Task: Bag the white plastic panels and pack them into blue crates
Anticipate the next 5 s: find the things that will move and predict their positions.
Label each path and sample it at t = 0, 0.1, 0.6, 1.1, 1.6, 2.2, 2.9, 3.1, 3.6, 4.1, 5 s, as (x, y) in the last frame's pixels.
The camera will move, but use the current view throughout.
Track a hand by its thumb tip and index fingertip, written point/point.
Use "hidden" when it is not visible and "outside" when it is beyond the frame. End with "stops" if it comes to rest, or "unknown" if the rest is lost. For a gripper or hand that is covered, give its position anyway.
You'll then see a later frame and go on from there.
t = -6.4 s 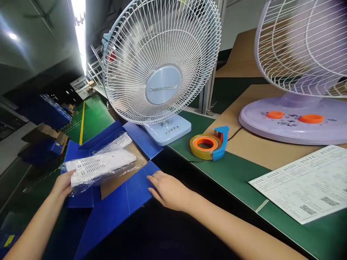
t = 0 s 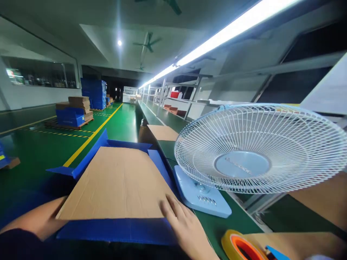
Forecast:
brown cardboard sheet: (120, 182) (126, 179) (137, 172) (132, 174) (134, 172) (143, 173) (175, 167) stops
blue plastic crate with flaps: (117, 209) (117, 209) (117, 209) (117, 209) (117, 209) (117, 209) (139, 179) (132, 174) (123, 173) stops
right hand: (173, 214)/(161, 201) (169, 209)/(159, 197) (148, 201)/(145, 190) (170, 227)/(168, 214) (181, 255)/(178, 230) outside/(170, 259) outside/(171, 256) outside/(173, 259) outside/(173, 259) outside/(173, 254) outside/(176, 248)

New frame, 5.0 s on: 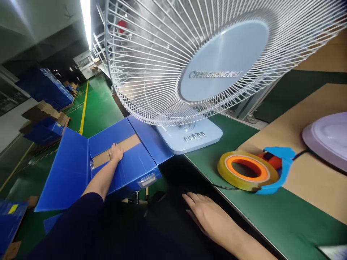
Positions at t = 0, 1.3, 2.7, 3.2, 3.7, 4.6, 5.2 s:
blue plastic crate with flaps: (114, 157) (119, 164) (125, 157) (123, 167) (121, 167) (98, 179) (101, 177)
left hand: (121, 147)/(117, 144) (84, 169)/(88, 167) (107, 179)/(107, 171) (84, 172)/(80, 178) (82, 180)/(76, 189) (77, 207)/(70, 218) (79, 204)/(73, 214)
right hand: (190, 205)/(181, 195) (135, 192)/(131, 182) unknown

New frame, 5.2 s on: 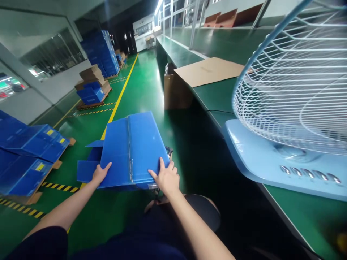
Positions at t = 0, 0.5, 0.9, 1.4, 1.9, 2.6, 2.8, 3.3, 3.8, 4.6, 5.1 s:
blue plastic crate with flaps: (133, 152) (132, 151) (136, 149) (141, 145) (145, 143) (142, 141) (142, 141) (140, 143) (141, 147) (144, 149) (145, 147)
blue and orange tape dispenser: (338, 244) (338, 244) (338, 244) (338, 244) (338, 244) (338, 244) (338, 244) outside outside (162, 156) (161, 154)
right hand: (150, 169)/(162, 158) (152, 168)/(163, 157) (155, 169)/(166, 158) (158, 173)/(170, 164) (175, 158)/(179, 150) (189, 181)/(194, 169) (317, 240)/outside outside outside (155, 161)/(165, 156) (151, 164)/(163, 158)

